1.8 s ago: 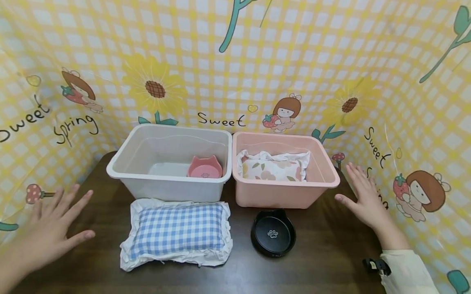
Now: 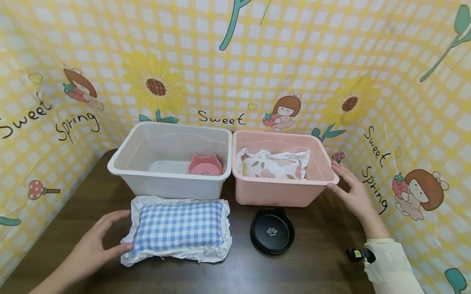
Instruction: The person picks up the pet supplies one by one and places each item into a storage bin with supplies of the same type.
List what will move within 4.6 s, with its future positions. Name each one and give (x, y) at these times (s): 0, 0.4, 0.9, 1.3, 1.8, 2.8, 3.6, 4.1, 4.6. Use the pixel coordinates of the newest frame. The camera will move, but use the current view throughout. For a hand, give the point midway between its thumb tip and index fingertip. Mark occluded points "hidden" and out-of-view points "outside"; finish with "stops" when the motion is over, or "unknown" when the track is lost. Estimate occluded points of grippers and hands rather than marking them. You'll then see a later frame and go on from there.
blue gingham pillow with white ruffle: (180, 228) (179, 228) (180, 227) (180, 228) (181, 228) (181, 223) (189, 214) (206, 187) (226, 150)
left hand: (127, 227) (137, 233) (142, 231) (144, 231) (144, 234) (140, 230) (140, 220) (154, 188) (179, 152)

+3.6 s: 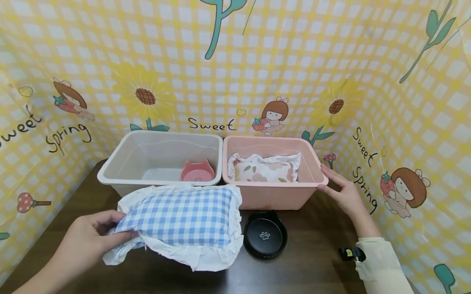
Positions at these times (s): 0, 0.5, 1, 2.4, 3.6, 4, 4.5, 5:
blue gingham pillow with white ruffle: (179, 220) (195, 192) (214, 155) (263, 131) (272, 151) (273, 154) (273, 160) (274, 162)
left hand: (129, 228) (142, 194) (166, 158) (226, 126) (243, 144) (244, 147) (246, 153) (248, 157)

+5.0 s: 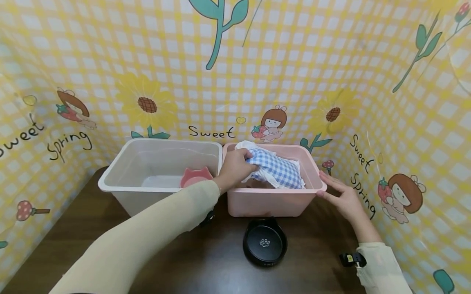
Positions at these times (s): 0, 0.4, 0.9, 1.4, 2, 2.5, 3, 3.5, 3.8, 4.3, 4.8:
blue gingham pillow with white ruffle: (274, 168) (273, 167) (270, 171) (269, 178) stops
left hand: (248, 163) (248, 162) (244, 168) (245, 167) (237, 173) (228, 184) (228, 199) (231, 211) (235, 215) (239, 219) (244, 221)

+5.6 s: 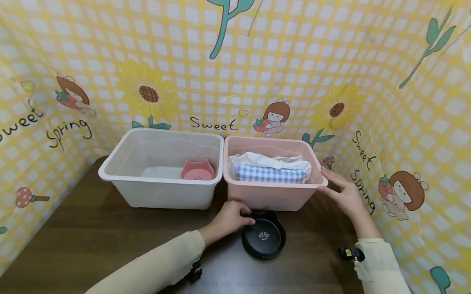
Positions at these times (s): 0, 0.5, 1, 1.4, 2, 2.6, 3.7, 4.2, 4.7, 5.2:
black pet bowl with paw print: (263, 235) (262, 235) (251, 238) (246, 233) (240, 225) (225, 209) (190, 178) (168, 161) (156, 148) (156, 150)
left hand: (245, 217) (244, 215) (241, 213) (241, 209) (238, 204) (224, 190) (187, 155) (165, 140) (152, 127) (151, 131)

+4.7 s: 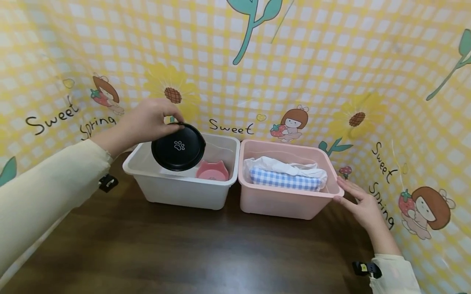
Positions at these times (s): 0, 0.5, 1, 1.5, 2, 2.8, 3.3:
black pet bowl with paw print: (179, 146) (177, 148) (172, 155) (171, 161) (172, 167) (174, 170) (174, 170)
left hand: (175, 126) (173, 130) (170, 139) (168, 146) (168, 152) (167, 151) (171, 146)

